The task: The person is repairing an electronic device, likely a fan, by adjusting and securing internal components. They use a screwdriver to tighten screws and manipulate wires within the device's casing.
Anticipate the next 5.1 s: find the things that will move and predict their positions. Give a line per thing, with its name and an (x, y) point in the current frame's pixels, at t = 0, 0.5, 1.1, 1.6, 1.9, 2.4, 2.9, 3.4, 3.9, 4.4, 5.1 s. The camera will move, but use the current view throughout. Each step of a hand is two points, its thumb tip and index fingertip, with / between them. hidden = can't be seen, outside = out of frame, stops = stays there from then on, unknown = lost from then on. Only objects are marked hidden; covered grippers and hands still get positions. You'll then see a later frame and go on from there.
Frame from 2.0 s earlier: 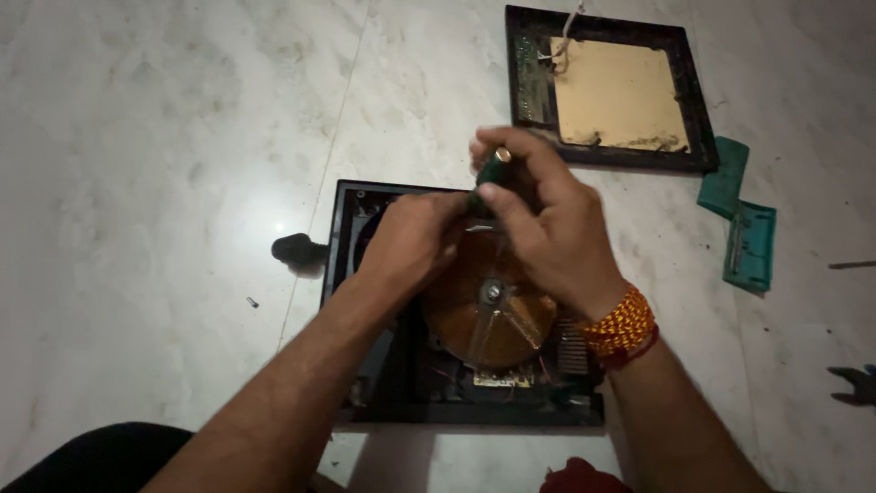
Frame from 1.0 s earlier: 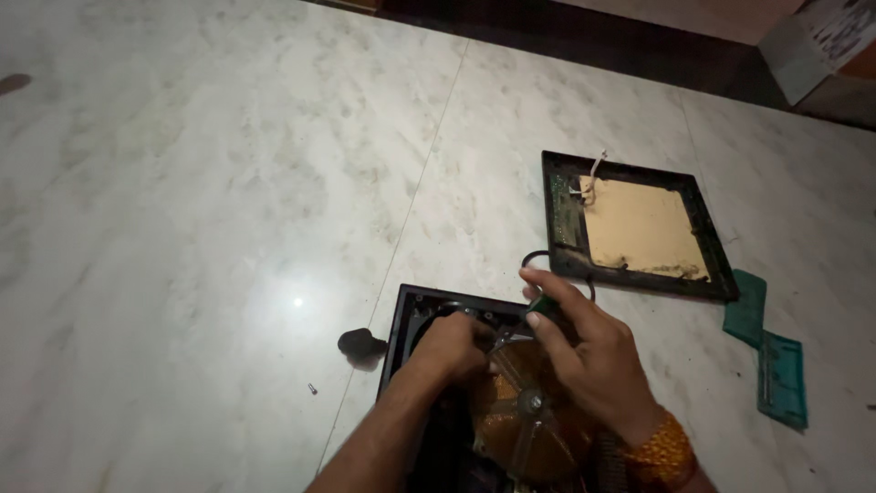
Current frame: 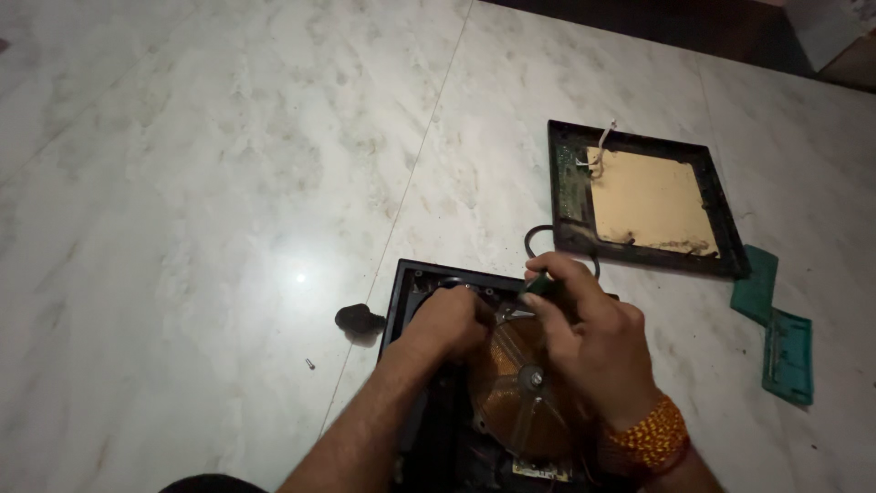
green-handled screwdriver: (532, 290) (537, 289) (681, 324) (616, 462) (625, 437) (626, 435) (624, 439) (745, 411) (734, 491) (739, 447) (579, 390)
small metal screw: hidden hidden hidden hidden hidden hidden hidden hidden outside (685, 465) (518, 396)
left hand: (481, 334)/(492, 324) (476, 335)/(490, 326) (475, 394)/(467, 383) (493, 448)/(484, 421) (492, 432)/(477, 428) (485, 427)/(479, 400) (485, 413)/(480, 395) (470, 409)/(474, 400) (518, 433)/(502, 419) (478, 405)/(504, 379) (511, 404)/(509, 360)
right hand: (527, 298)/(538, 261) (522, 291)/(551, 265) (659, 327)/(653, 333) (585, 470)/(593, 464) (580, 451)/(606, 433) (585, 454)/(606, 429) (581, 446)/(603, 424) (699, 409)/(721, 441) outside (679, 456)/(689, 449) (533, 395)/(525, 387)

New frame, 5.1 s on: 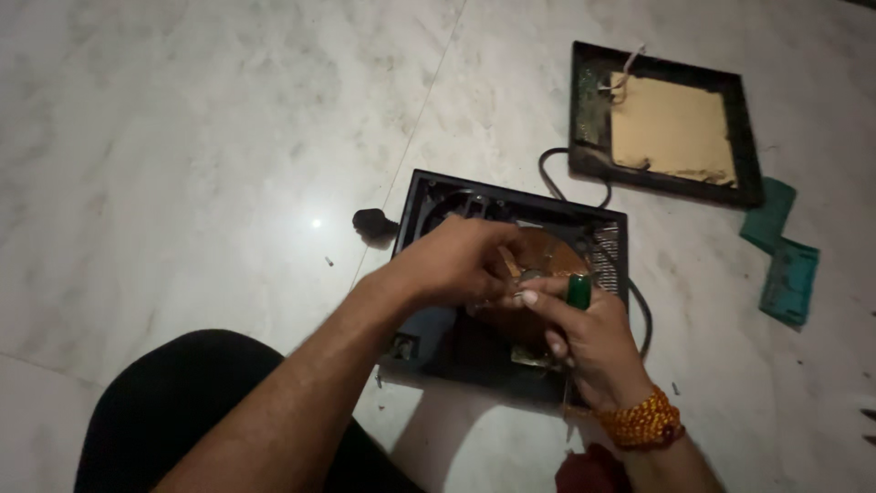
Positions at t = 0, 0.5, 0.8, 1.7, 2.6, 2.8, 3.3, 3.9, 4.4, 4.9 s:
green-handled screwdriver: (578, 293) (528, 311) (521, 310) (503, 317) (497, 321) (494, 322) hidden hidden (519, 317) (549, 309)
small metal screw: (519, 296) (492, 307) (486, 306) hidden hidden hidden hidden hidden hidden hidden
left hand: (511, 299)/(513, 263) (467, 271)/(486, 274) (470, 279)/(480, 271) (469, 281)/(473, 274) (474, 294)/(476, 278) (473, 287)/(480, 278) (489, 287)/(486, 279) (495, 306)/(490, 292) (521, 336)/(526, 323) (543, 335)/(553, 305)
right hand: (533, 296)/(526, 291) (502, 310)/(500, 300) (495, 310)/(495, 301) (493, 312)/(490, 301) (494, 320)/(490, 298) (498, 325)/(494, 302) (500, 330)/(499, 315) (487, 331)/(502, 319) (494, 334)/(512, 316) (518, 319)/(523, 297)

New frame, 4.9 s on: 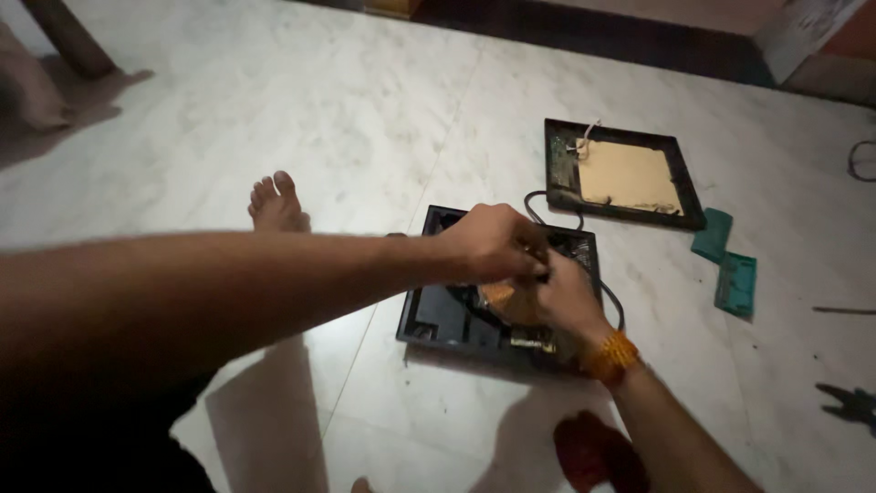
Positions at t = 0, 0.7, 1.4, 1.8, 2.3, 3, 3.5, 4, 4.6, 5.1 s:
green-handled screwdriver: (539, 267) (538, 238) (520, 232) (516, 234) (513, 234) (513, 236) (510, 237) (487, 216) (479, 230) (483, 240)
left hand: (534, 270)/(540, 254) (516, 220)/(534, 201) (461, 273)/(492, 278) (463, 277)/(491, 279) (468, 277)/(490, 281) (465, 276)/(488, 282) (467, 278)/(487, 282) (477, 271)/(491, 267) (482, 278)/(490, 275) (485, 280)/(495, 275)
right hand: (517, 275)/(519, 263) (538, 230)/(555, 202) (523, 226)/(542, 186) (520, 223)/(539, 190) (515, 225)/(532, 191) (517, 228)/(533, 195) (517, 235)/(529, 196) (481, 217)/(486, 181) (486, 227)/(483, 204) (487, 223)/(487, 207)

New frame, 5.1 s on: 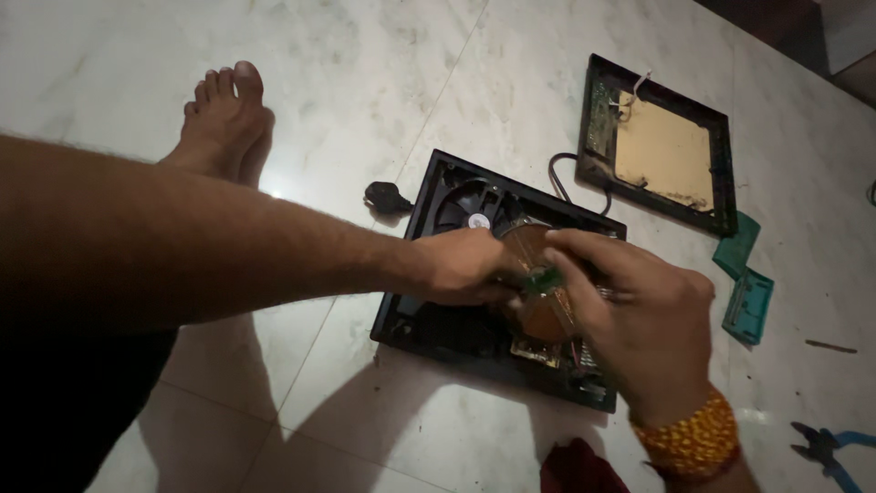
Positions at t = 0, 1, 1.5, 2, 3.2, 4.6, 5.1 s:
green-handled screwdriver: (542, 282) (545, 286) (552, 305) (572, 283) (569, 287) (561, 265) (543, 275)
right hand: (556, 262)/(559, 234) (544, 296)/(539, 257) (555, 305)/(563, 272) (554, 291)/(578, 251) (550, 292)/(571, 273) (546, 264)/(557, 234) (550, 285)/(548, 234)

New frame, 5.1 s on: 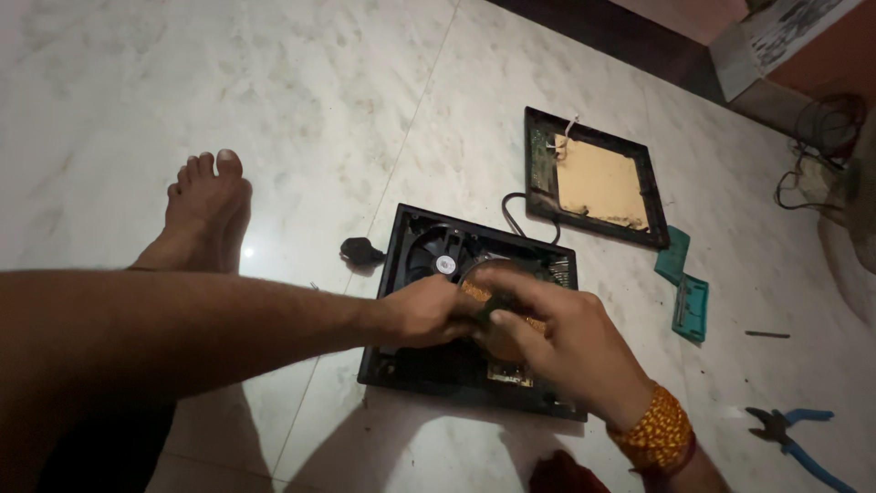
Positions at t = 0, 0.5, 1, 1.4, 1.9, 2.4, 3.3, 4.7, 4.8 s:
right hand: (497, 317)/(489, 273) (489, 318)/(493, 276) (489, 327)/(495, 295) (494, 319)/(487, 273) (467, 304)/(490, 273) (483, 307)/(498, 275) (478, 320)/(485, 276) (474, 313)/(489, 289) (473, 312)/(490, 289)

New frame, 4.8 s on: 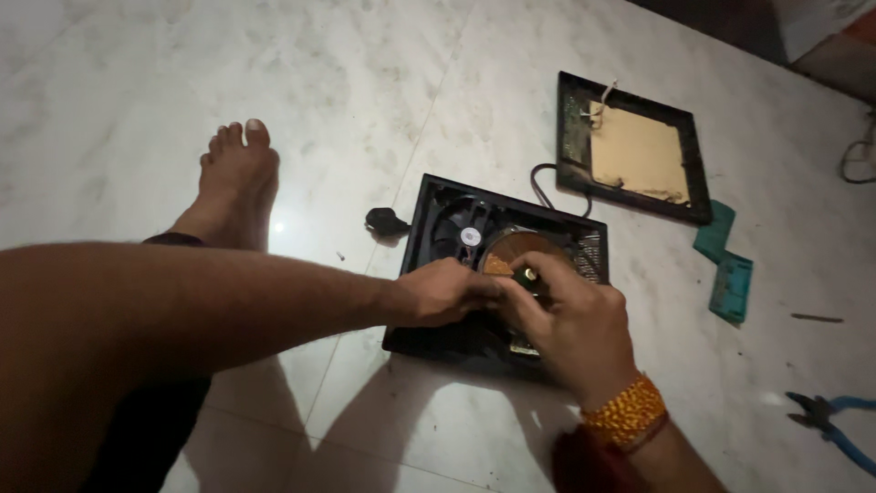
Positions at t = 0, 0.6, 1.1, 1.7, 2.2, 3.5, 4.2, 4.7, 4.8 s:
green-handled screwdriver: (523, 279) (554, 294) (497, 452) (504, 452) (504, 452) (504, 452) (504, 452) hidden hidden
small metal screw: hidden hidden (652, 375) (652, 375) (652, 375) (655, 375) (672, 334) (600, 330) (596, 339)
left hand: (490, 304)/(502, 297) (479, 304)/(509, 292) (515, 347)/(537, 345) (550, 348)/(577, 330) (551, 337)/(576, 315) (527, 329)/(561, 297) (527, 341)/(556, 307) (533, 326)/(571, 307) (535, 329)/(569, 310)
right hand: (505, 284)/(522, 261) (560, 283)/(574, 264) (518, 415)/(520, 422) (639, 417)/(639, 415) (675, 419)/(670, 426) (666, 379)/(669, 375) (685, 329)/(682, 330) (615, 322)/(603, 321) (610, 335)/(603, 332)

